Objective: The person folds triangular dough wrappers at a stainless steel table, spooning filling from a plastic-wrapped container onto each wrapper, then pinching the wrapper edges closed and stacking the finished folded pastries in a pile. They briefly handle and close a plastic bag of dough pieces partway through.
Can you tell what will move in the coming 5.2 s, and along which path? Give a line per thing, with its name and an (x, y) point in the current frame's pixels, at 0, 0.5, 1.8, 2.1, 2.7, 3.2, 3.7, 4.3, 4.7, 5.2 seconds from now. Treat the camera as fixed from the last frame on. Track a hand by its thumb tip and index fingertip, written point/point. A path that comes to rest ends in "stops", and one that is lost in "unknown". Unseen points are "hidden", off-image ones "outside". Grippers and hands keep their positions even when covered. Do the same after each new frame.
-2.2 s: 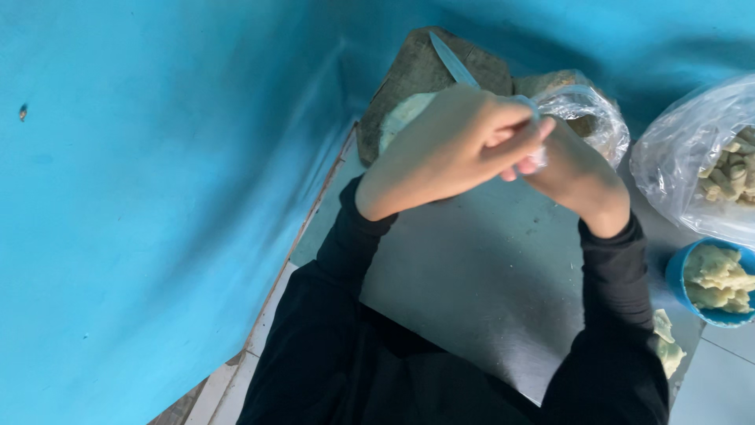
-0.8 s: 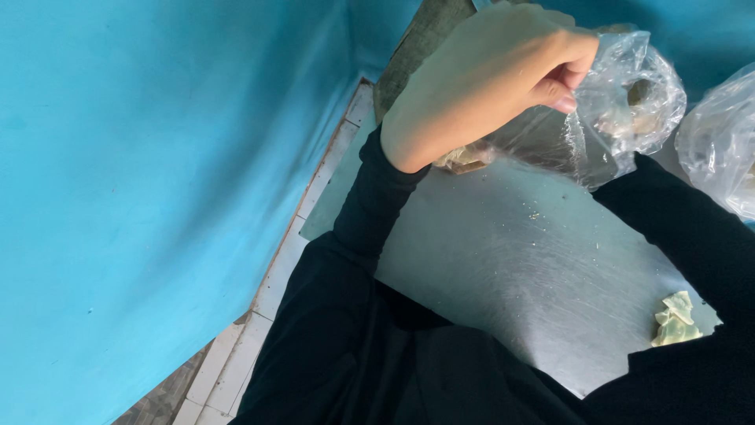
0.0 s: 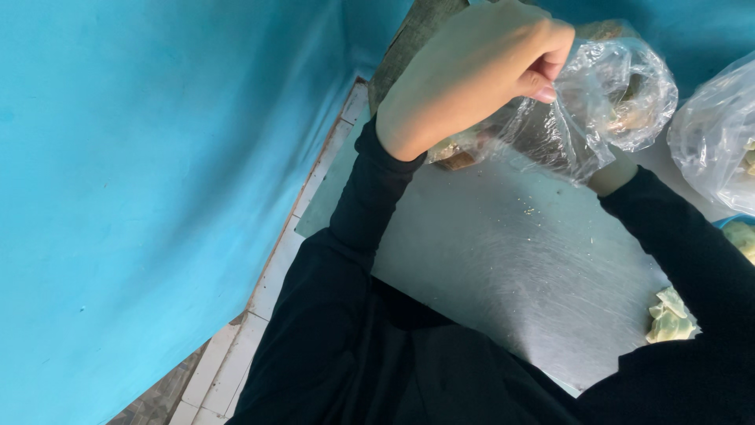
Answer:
clear plastic bag of cut round wrappers: (507, 135) (504, 137) (507, 102) (509, 102) (473, 101) (467, 97) (461, 108) (450, 106) (449, 110) (441, 94)
steel kitchen knife: (487, 18) (487, 18) (487, 18) (487, 18) (487, 18) (487, 18) (487, 18) (487, 18) (487, 18) (503, 51)
stack of triangular dough wrappers: hidden hidden (497, 86) (517, 83) (582, 91) (513, 192) (539, 116) (522, 130) (527, 89) (515, 91)
left hand: (560, 82)/(523, 71) (551, 90)/(531, 79) (470, 71)/(506, 18) (470, 70)/(474, 55) (498, 141)/(512, 77) (504, 102)/(509, 89) (479, 162)/(486, 112) (470, 116)/(477, 104) (477, 167)/(459, 141) (462, 107)/(456, 98)
right hand: (512, 113)/(505, 81) (485, 120)/(475, 90) (536, 104)/(539, 67) (571, 70)/(545, 55) (584, 80)/(598, 37) (521, 189)/(492, 148) (512, 118)/(503, 116) (512, 138)/(499, 115) (522, 91)/(540, 71) (492, 101)/(512, 117)

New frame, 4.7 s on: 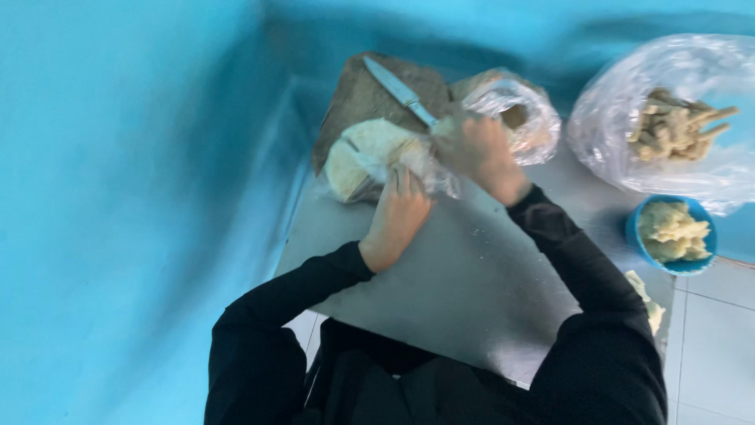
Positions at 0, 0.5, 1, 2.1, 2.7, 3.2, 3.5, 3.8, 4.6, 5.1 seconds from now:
clear plastic bag of cut round wrappers: (377, 161) (364, 152) stops
steel kitchen knife: (405, 96) (420, 107) (394, 132) (407, 120) stops
stack of triangular dough wrappers: (446, 132) (438, 136) hidden (475, 198) (547, 195) (576, 184) (552, 192) (569, 195) (559, 165) (548, 161)
left hand: (423, 203)/(401, 185) (397, 157)/(390, 151) (380, 150)/(371, 133) (408, 139)/(410, 101) (497, 200)/(483, 142) (558, 207)/(564, 215) (553, 207)/(546, 202) (555, 209)/(550, 197) (571, 188)/(574, 167) (547, 153)/(557, 152)
right hand: (443, 135)/(452, 117) (420, 148)/(443, 156) (384, 185)/(406, 192) (458, 199)/(457, 191) (583, 161)/(542, 153) (614, 166)/(592, 142) (602, 159)/(595, 153) (647, 153)/(633, 149) (619, 173)/(618, 148) (588, 172)/(592, 153)

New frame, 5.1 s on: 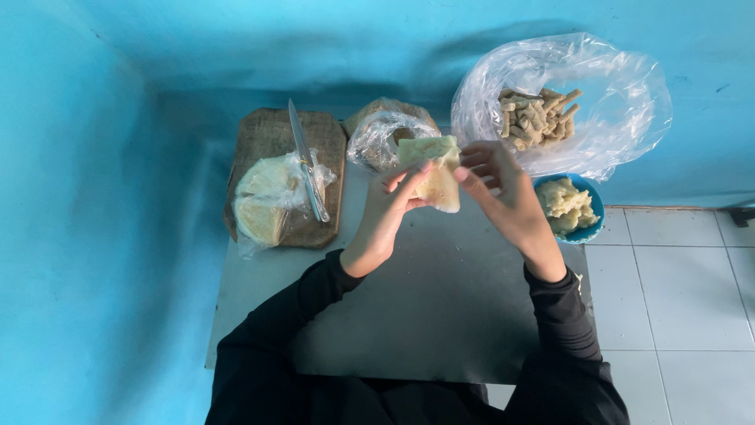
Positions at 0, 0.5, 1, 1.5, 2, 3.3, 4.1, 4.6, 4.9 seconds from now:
stack of triangular dough wrappers: (429, 172) (406, 194) (389, 191) (393, 178) (446, 167) (421, 150) (421, 141) (424, 142) (418, 141)
torn thin dough wrapper: hidden (435, 210) (413, 219) (410, 224) (419, 215) stops
left hand: (423, 167)/(437, 162) (418, 211)/(414, 214) (401, 211)/(383, 215) (406, 201)/(398, 200) (433, 170)/(448, 112) (392, 121)/(433, 97) (406, 127)/(424, 104) (419, 143)/(437, 109) (409, 136)/(427, 113)
right hand: (462, 175)/(464, 157) (444, 197)/(443, 199) (422, 215)/(429, 203) (418, 222)/(426, 217) (488, 171)/(475, 163) (428, 181)/(431, 163) (416, 175)/(422, 157) (458, 141)/(460, 138) (435, 147)/(441, 130)

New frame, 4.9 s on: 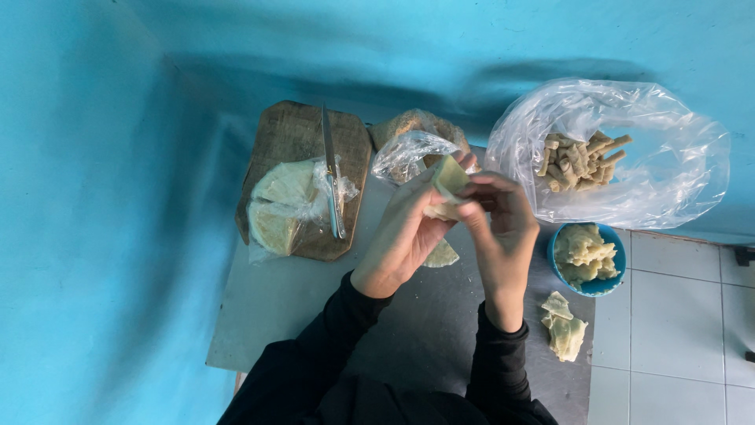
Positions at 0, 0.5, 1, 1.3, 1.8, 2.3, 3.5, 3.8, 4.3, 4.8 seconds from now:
stack of triangular dough wrappers: (448, 187) (460, 205) (451, 227) (394, 189) (380, 202) (382, 199) (390, 195) (427, 200) (444, 202) (446, 207)
thin triangular dough wrapper: (458, 203) (480, 195) (506, 183) (461, 198) (445, 241) (429, 251) (427, 254) (423, 261) stops
left hand: (441, 183)/(462, 155) (451, 212)/(477, 181) (438, 227)/(476, 184) (371, 200)/(400, 142) (351, 220)/(387, 146) (356, 215)/(388, 147) (367, 199)/(399, 143) (398, 182)/(449, 150) (425, 184)/(468, 155) (464, 232)/(467, 167)
right hand: (467, 200)/(476, 181) (508, 186)/(500, 185) (535, 170)/(510, 164) (477, 186)/(472, 175) (453, 230)/(449, 223) (451, 244)/(448, 234) (397, 284)/(410, 259) (465, 261)/(474, 250) (459, 239)/(455, 225) (498, 192)/(500, 185)

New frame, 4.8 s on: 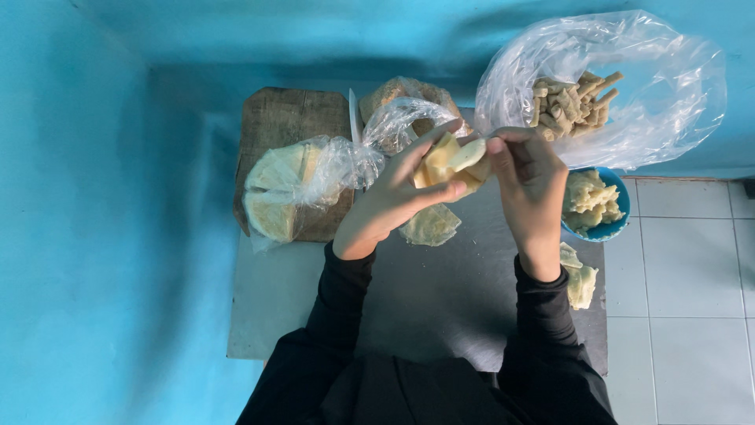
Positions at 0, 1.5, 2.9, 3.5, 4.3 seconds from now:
stack of triangular dough wrappers: (444, 165) (375, 149) (375, 152) (418, 152) (426, 157)
thin triangular dough wrapper: (470, 155) (442, 207) (428, 228) stops
left hand: (464, 186)/(460, 123) (367, 159)/(365, 101) (368, 163)/(363, 106) (388, 134)/(414, 88) (457, 189)/(443, 103)
right hand: (494, 142)/(495, 136) (445, 201)/(442, 192) (420, 256)/(424, 243) (456, 218)/(461, 213) (448, 182)/(440, 165)

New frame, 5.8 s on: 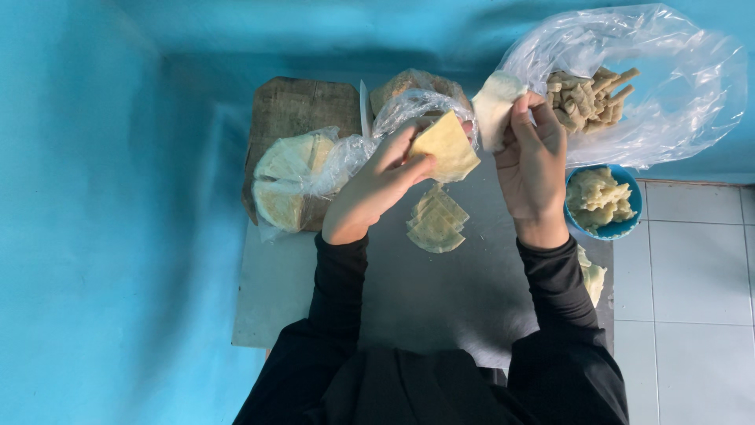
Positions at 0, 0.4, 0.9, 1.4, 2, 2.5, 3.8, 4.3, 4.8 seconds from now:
stack of triangular dough wrappers: (445, 149) (385, 115) (340, 103) (343, 107) (386, 107) (433, 122) (438, 121) (366, 114) (378, 123)
thin triangular dough wrapper: (497, 109) (462, 189) (431, 231) (431, 232) (431, 237) (431, 237) (431, 237) (431, 237) hidden
thin triangular dough wrapper: hidden hidden hidden hidden hidden hidden (542, 89) (451, 213) (430, 244)
left hand: (428, 158)/(422, 129) (374, 128)/(386, 95) (315, 114)/(328, 96) (315, 115)/(330, 93) (343, 116)/(382, 80) (395, 128)/(440, 104) (421, 138)/(441, 109) (342, 119)/(356, 101) (348, 124)/(363, 110)
right hand: (526, 101)/(508, 96) (484, 180)/(466, 175) (440, 250)/(430, 230) (437, 258)/(428, 239) (427, 265)/(432, 243) (442, 168)/(450, 152) (569, 100)/(552, 89) (461, 216)/(455, 203) (436, 267)/(426, 249)

